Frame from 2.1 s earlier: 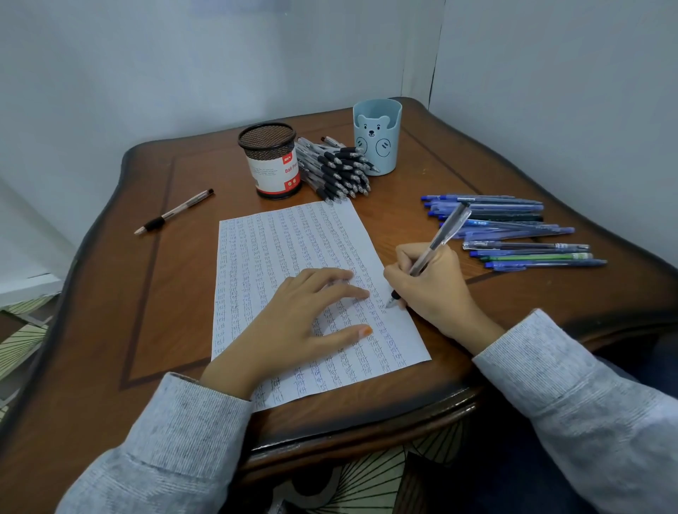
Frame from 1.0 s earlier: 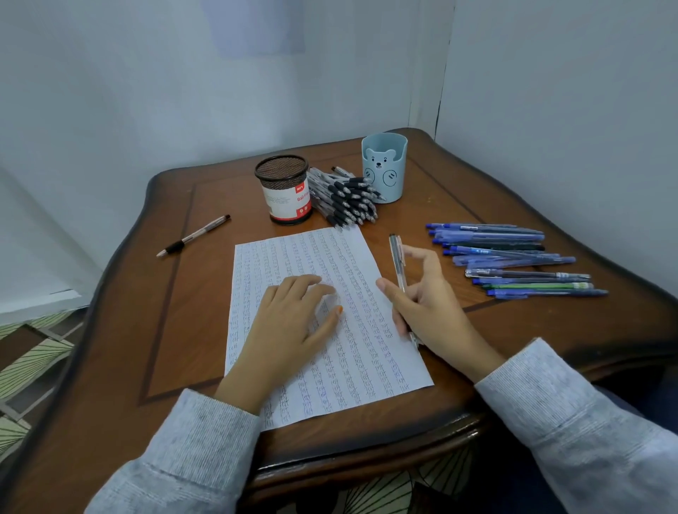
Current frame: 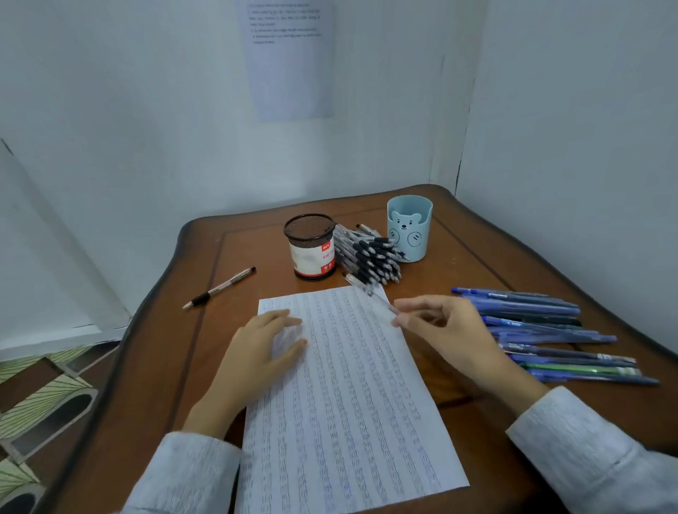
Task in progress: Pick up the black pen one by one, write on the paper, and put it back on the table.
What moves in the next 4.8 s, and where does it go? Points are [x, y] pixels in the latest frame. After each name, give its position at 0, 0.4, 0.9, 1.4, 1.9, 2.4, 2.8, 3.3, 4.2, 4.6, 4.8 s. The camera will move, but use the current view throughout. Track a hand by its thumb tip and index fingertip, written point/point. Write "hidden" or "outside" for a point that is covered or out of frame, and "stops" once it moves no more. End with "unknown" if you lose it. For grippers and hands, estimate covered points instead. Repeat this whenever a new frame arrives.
black pen with clear barrel: [381, 300] [369, 230] [368, 231] hidden hidden hidden hidden hidden hidden hidden hidden
black pen with clear barrel: [219, 287] [219, 287] [219, 287] [219, 287] [229, 285] [270, 263] [353, 281] [425, 345] [449, 374] stops
left hand: [307, 337]/[307, 317] [307, 338]/[307, 317] [303, 340]/[307, 319] [293, 346]/[293, 319] [290, 347]/[289, 317] [291, 348]/[288, 322] [291, 344]/[281, 317] [325, 393]/[320, 357] [414, 457]/[393, 396] [418, 468]/[393, 399] [413, 462]/[392, 398]
right hand: [397, 314]/[390, 299] [378, 229]/[377, 222] [364, 228]/[366, 226] [261, 277]/[250, 264] [252, 278]/[243, 273] [270, 261]/[266, 255] [359, 213]/[343, 227] [393, 294]/[373, 281] [394, 365]/[424, 395] [412, 376]/[429, 398] [410, 378]/[428, 397]

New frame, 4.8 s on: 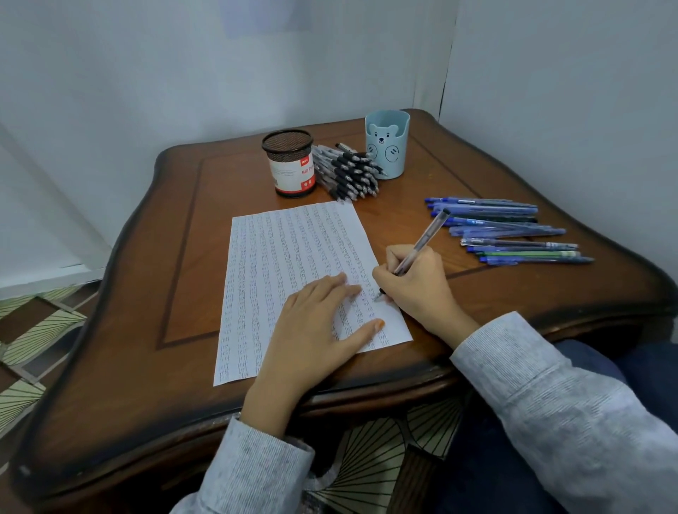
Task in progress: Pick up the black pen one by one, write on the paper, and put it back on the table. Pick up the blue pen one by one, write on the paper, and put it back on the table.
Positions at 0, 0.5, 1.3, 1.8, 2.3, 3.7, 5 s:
black pen with clear barrel: [412, 255] [414, 253] [416, 255] [410, 250] [410, 247] [342, 135] hidden
sheet of paper with writing: [303, 283] [303, 283] [303, 283] [303, 283] [309, 286] [310, 277] [341, 299]
left hand: [380, 322]/[365, 283] [382, 323]/[364, 284] [382, 325]/[364, 284] [383, 323]/[363, 284] [375, 305]/[376, 281] [333, 235]/[325, 212] [363, 265]/[345, 228]
right hand: [381, 268]/[396, 280] [383, 267]/[397, 282] [384, 267]/[398, 281] [397, 226]/[391, 232] [387, 235]/[390, 232] [351, 138]/[351, 139] [392, 216]/[385, 221]

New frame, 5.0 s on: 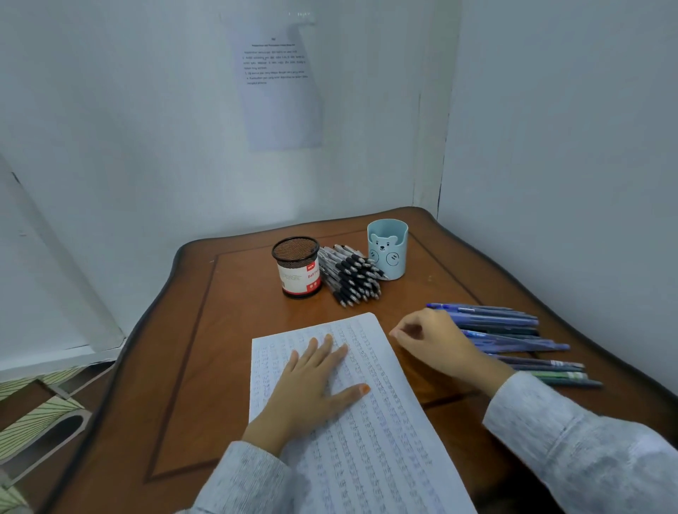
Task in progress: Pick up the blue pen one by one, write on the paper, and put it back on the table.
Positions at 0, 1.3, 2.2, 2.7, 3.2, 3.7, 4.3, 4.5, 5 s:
blue retractable pen: hidden [499, 312] [497, 370] [488, 371] [480, 374] [482, 377] stops
sheet of paper with writing: [343, 411] [364, 399] [371, 399] stops
left hand: [365, 383]/[347, 337] [386, 367]/[375, 339] [458, 448]/[418, 379] [456, 447]/[416, 377] [460, 447]/[414, 377] [460, 451]/[418, 378] stops
right hand: [393, 328]/[387, 331] [480, 276]/[481, 332] [435, 366]/[457, 390] [449, 384]/[472, 406] [443, 388]/[465, 409] [442, 390]/[465, 411] [449, 382]/[472, 403] [448, 388]/[474, 410] [447, 390]/[470, 411]

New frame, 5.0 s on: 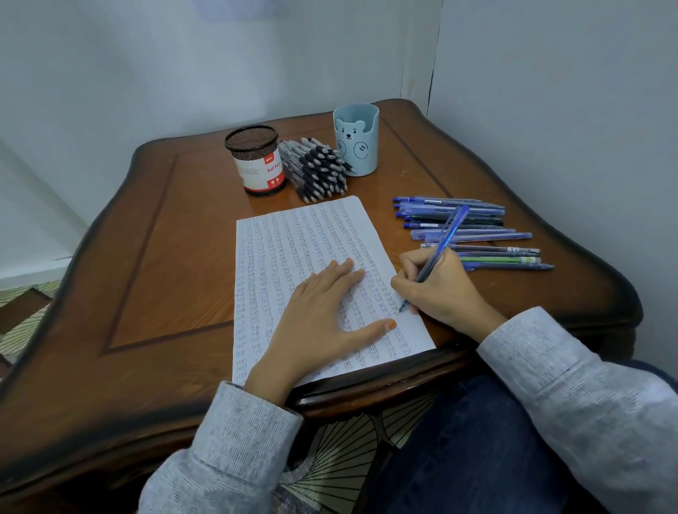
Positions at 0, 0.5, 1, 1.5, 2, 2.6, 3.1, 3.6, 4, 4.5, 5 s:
blue retractable pen: [434, 258] [433, 258] [434, 257] [424, 256] [408, 247] [391, 205] [363, 199] stops
light blue stick pen: hidden hidden hidden hidden hidden hidden hidden hidden hidden [376, 239] [375, 279]
translucent blue pen cap: hidden hidden hidden hidden hidden hidden hidden hidden hidden [333, 236] [340, 272]
sheet of paper with writing: [317, 284] [317, 284] [317, 284] [317, 284] [306, 275] [296, 281] [300, 290] stops
left hand: [392, 322]/[367, 264] [392, 320]/[367, 264] [395, 322]/[367, 264] [389, 318]/[364, 262] [375, 311]/[356, 257] [333, 276]/[326, 247] [328, 284]/[322, 251] [326, 287]/[322, 253] [328, 289]/[323, 255] [320, 234]/[320, 217] [333, 270]/[334, 261]
right hand: [396, 274]/[415, 291] [396, 273]/[417, 289] [396, 274]/[416, 287] [409, 228]/[402, 248] [385, 253]/[391, 237] [390, 212]/[389, 210] [361, 209]/[372, 204] [425, 196]/[422, 193] [421, 209]/[419, 204] [343, 244]/[329, 228] [341, 280]/[350, 274]

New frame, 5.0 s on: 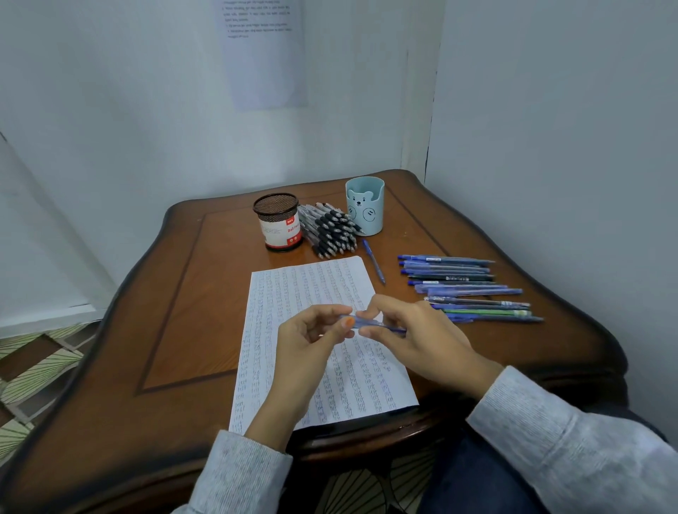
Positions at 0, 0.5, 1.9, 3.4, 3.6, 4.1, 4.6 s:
light blue stick pen: [387, 327] [407, 328] [423, 327] [422, 327] [423, 327] [428, 319] [408, 319]
translucent blue pen cap: [356, 321] [342, 317] [358, 354] [357, 354] [357, 354] [358, 349] [360, 339]
left hand: [350, 319]/[351, 311] [330, 315]/[330, 309] [362, 353]/[364, 344] [364, 352]/[365, 343] [363, 352]/[364, 344] [361, 350]/[365, 343] [356, 342]/[361, 334]
right hand: [358, 328]/[365, 323] [395, 327]/[379, 300] [396, 333]/[412, 350] [394, 333]/[412, 349] [394, 333]/[411, 350] [406, 298]/[398, 329] [381, 319]/[385, 326]

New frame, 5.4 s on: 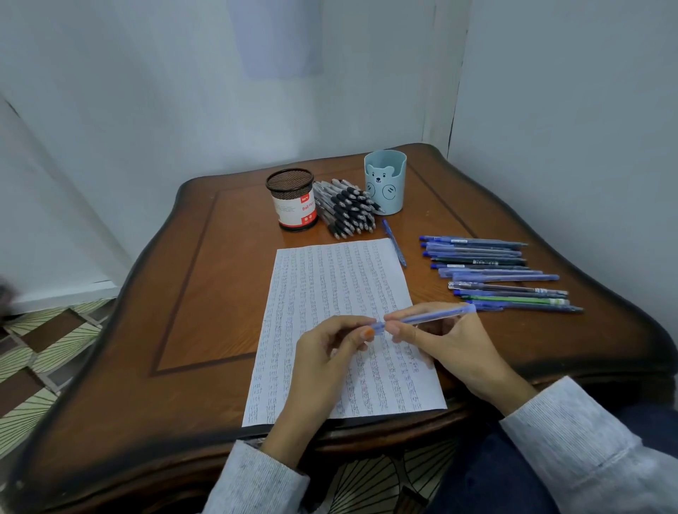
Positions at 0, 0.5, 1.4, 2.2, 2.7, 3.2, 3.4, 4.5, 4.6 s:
light blue stick pen: [422, 318] [423, 295] [403, 241] stops
translucent blue pen cap: [379, 325] [376, 301] [394, 226] stops
blue retractable pen: hidden hidden hidden [462, 240] [431, 236] [475, 300] [467, 286] [457, 311] [457, 312]
left hand: [373, 328]/[378, 322] [355, 304]/[363, 296] [352, 313]/[344, 282] [354, 316]/[345, 287] [353, 314]/[344, 285] [355, 313]/[347, 315] [394, 332]/[381, 308] [424, 377]/[392, 308] [424, 379]/[392, 309]
right hand: [393, 326]/[387, 316] [429, 299]/[420, 285] [405, 239]/[413, 248] [454, 240]/[453, 238] [413, 222]/[402, 194] [447, 255]/[429, 245] [461, 266]/[418, 280] [421, 320]/[439, 337] [422, 321]/[441, 337]

